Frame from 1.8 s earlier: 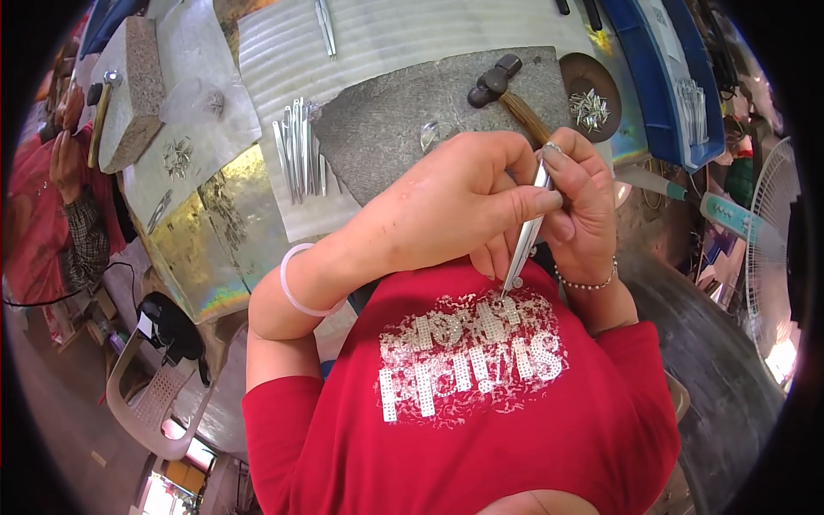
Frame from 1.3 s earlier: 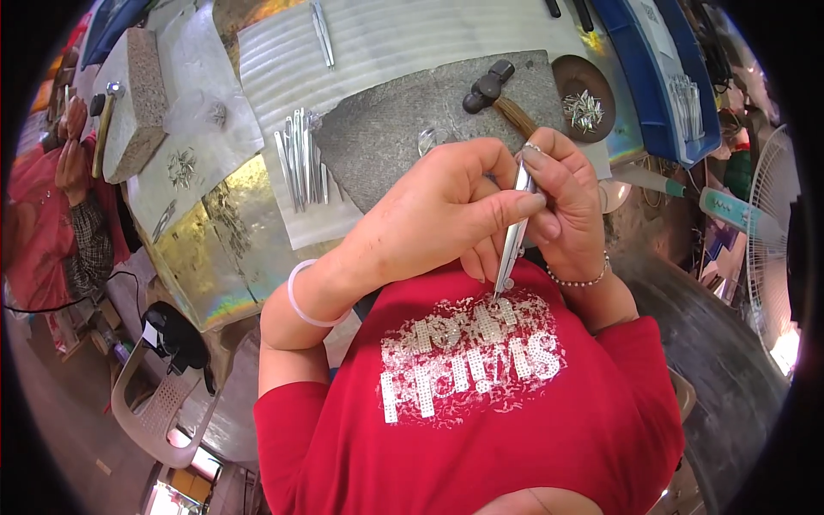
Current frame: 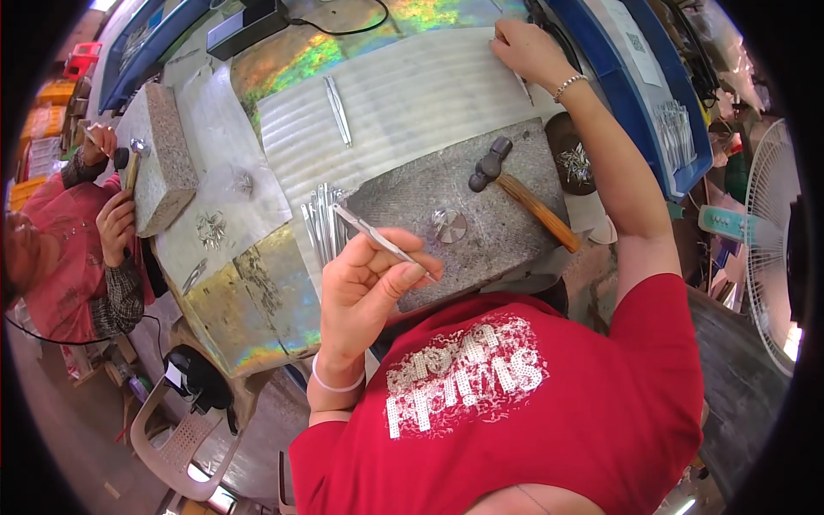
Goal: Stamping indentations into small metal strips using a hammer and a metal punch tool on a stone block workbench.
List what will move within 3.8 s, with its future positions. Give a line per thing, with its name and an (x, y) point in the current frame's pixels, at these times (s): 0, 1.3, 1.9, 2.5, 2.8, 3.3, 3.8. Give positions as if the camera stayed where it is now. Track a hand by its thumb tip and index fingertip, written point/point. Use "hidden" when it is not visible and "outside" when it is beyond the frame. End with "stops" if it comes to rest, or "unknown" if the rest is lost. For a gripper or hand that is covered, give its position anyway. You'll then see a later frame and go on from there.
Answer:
ball-peen hammer with wooden handle: (510, 185) (513, 189) (523, 192) (528, 232) (492, 266) (546, 289) (527, 288)
silver metal strip: (382, 239) (408, 235) (407, 232) (461, 257) (466, 253) (473, 248) (469, 247)
left hand: (413, 265)/(404, 229) (440, 233)/(439, 233) (434, 229)/(434, 226) (443, 259)/(458, 238) (457, 255)/(465, 239) (451, 247)/(461, 234) (449, 246)/(461, 235)
right hand: (493, 40)/(508, 40) (544, 230)/(543, 198) (539, 236)/(543, 192) (512, 284)/(509, 252) (498, 289)/(492, 256) (576, 314)/(568, 269) (568, 316)/(557, 272)

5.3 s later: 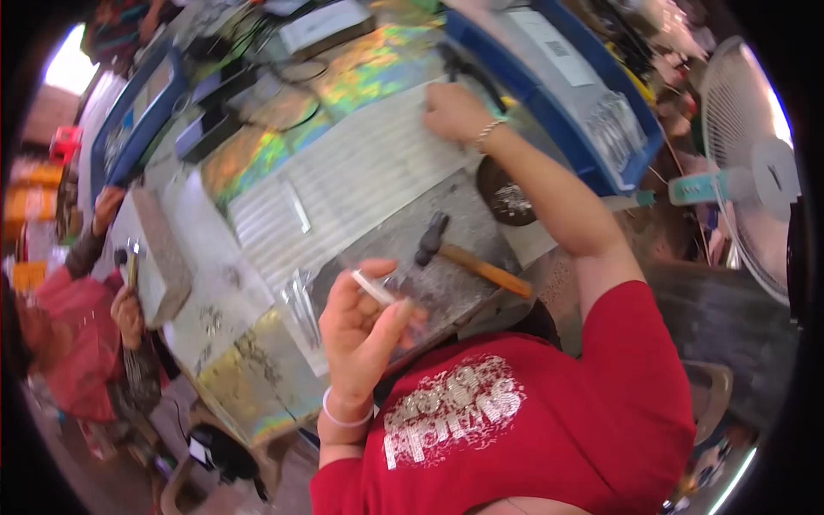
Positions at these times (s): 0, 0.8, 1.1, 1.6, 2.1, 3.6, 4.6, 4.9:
ball-peen hammer with wooden handle: (460, 256) (460, 256) (460, 256) (460, 256) (460, 256) (460, 256) (460, 256) (435, 257)
metal strip with needle tip and screw: hidden (475, 285) (476, 293) (466, 301) (488, 311) (460, 247) (417, 120) (417, 120)
silver metal strip: (384, 296) (458, 294) (464, 297) (457, 312) (473, 323) (386, 295) (285, 210) (285, 209)
left hand: (397, 303)/(387, 270) (452, 310)/(453, 294) (459, 317)/(454, 305) (459, 289)/(462, 286) (477, 294)/(478, 294) (386, 274)/(381, 282) (281, 212)/(268, 210) (276, 300)/(270, 292)
right hand: (427, 113)/(434, 109) (467, 299)/(467, 286) (464, 310)/(466, 294) (451, 253)/(468, 261) (476, 255)/(488, 266) (453, 178)/(454, 199) (441, 196)/(435, 175) (472, 261)/(452, 212)

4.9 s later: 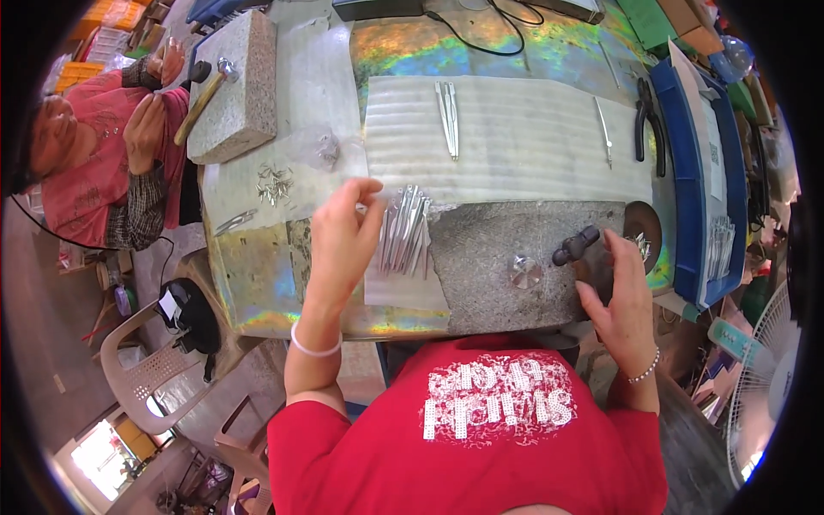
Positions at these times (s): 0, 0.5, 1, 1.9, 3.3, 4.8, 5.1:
ball-peen hammer with wooden handle: (581, 265) (580, 264) (641, 251) (664, 236) (662, 275) (541, 269) (575, 269)
silver metal strip: hidden hidden (405, 266) (439, 276) (473, 276) (458, 263) (467, 266)
left hand: (379, 201)/(376, 189) (376, 229)/(376, 201) (413, 282)/(396, 248) (453, 283)/(457, 270) (475, 288)/(488, 279) (489, 279)/(494, 272) (503, 277)/(509, 273)
right hand: (591, 285)/(609, 237) (596, 294)/(601, 259) (629, 264)/(629, 253) (640, 247)/(643, 238) (618, 290)/(616, 279) (522, 296)/(538, 260) (546, 292)/(562, 264)

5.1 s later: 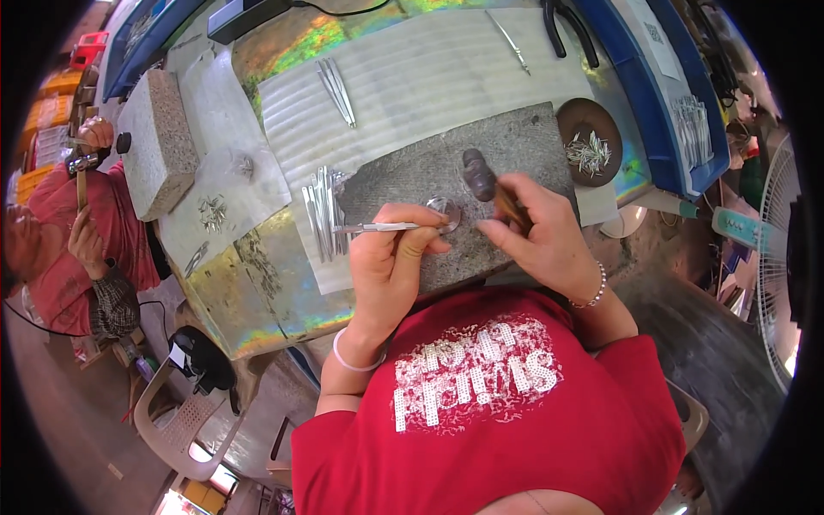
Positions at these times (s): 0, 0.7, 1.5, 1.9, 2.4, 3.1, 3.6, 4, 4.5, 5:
ball-peen hammer with wooden handle: (494, 192) (507, 189) (508, 190) (528, 213) (467, 303) (585, 261) (521, 293) (696, 502) (520, 308) (553, 195)
silver metal strip: (384, 228) (396, 231) (402, 243) (460, 261) (463, 251) (468, 238) (469, 237) (474, 238) (470, 239) (352, 212)
left hand: (428, 227)/(433, 221) (430, 225)/(436, 221) (434, 230)/(439, 225) (438, 246)/(455, 226) (459, 246)/(462, 236) (444, 237)/(456, 228) (442, 235)/(456, 227) (445, 236)/(458, 229) (445, 234)/(457, 225) (381, 221)/(401, 222)
right hand: (487, 229)/(497, 193) (494, 222)/(496, 199) (495, 222)/(498, 199) (504, 261)/(500, 233) (472, 302)/(459, 282) (583, 323)/(572, 237) (567, 320)/(545, 278) (615, 420)/(621, 393) (591, 355)/(589, 311) (570, 234)/(564, 185)

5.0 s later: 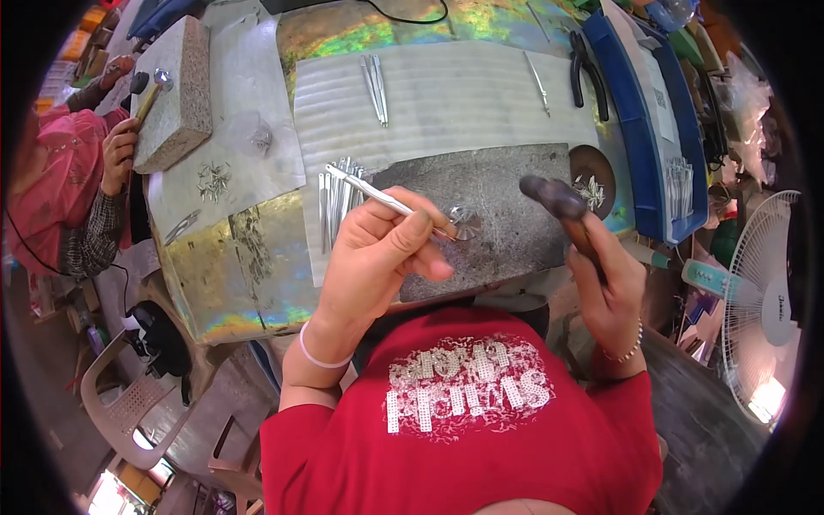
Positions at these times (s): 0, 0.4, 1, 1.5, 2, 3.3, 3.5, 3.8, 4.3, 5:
ball-peen hammer with wooden handle: (570, 219) (528, 189) (527, 204) stops
metal strip with needle tip and screw: (537, 84) (537, 84) (537, 84) (537, 84) (537, 84) (519, 244) (512, 252) (513, 258) (502, 241) (499, 275)
silver metal strip: (389, 201) (399, 203) (456, 217) (458, 216) (455, 203) (486, 239) (494, 254) (497, 261) (480, 282) (491, 280)
left hand: (417, 215)/(434, 220) (418, 213)/(438, 221) (483, 252)/(479, 241) (487, 250)/(485, 251) (495, 249)/(489, 249) (472, 259)/(477, 239) (476, 271)/(481, 253) (481, 279)/(486, 264) (492, 273)/(484, 271) (509, 251)/(493, 253)
right hand: (574, 257)/(578, 213) (547, 227)/(548, 188) (490, 302)/(493, 283) (494, 295)/(491, 286) (490, 284)/(490, 281) (501, 251)/(509, 234) (497, 264)/(505, 247) (494, 273)/(506, 251) (497, 245)/(509, 249) (500, 206)/(512, 221)

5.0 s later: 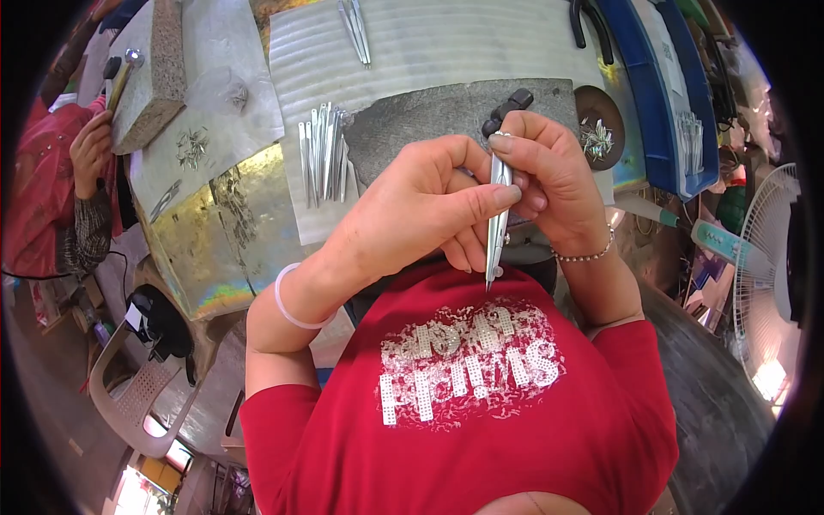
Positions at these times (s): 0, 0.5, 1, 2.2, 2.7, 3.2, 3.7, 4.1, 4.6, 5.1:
ball-peen hammer with wooden handle: (510, 111) (510, 111) (510, 111) (547, 152) (528, 227) (592, 240) (738, 360) (645, 170) (536, 107) (563, 125)
metal strip with needle tip and screw: (503, 216) (504, 186) (547, 34) (536, 19) stops
silver metal strip: (494, 221) (481, 183) (395, 166) (438, 186) (478, 190) (486, 189) (491, 189) (421, 153) (403, 119) (425, 160)
left hand: (514, 187)/(495, 192) (487, 203)/(482, 177) (415, 185)/(406, 167) (445, 178)/(456, 157) (471, 198)/(478, 174) (471, 192)/(472, 174) (467, 187)/(475, 173) (458, 177)/(464, 173) (424, 139)/(441, 131) (433, 161)/(446, 143)
right hand: (500, 137)/(516, 155) (522, 105)/(521, 129) outside (547, 194)/(550, 155) (504, 237)/(508, 202) (592, 281)/(592, 235) (600, 308)/(599, 256) (615, 216)/(623, 155) (559, 154)/(557, 111) (530, 11)/(537, 8)

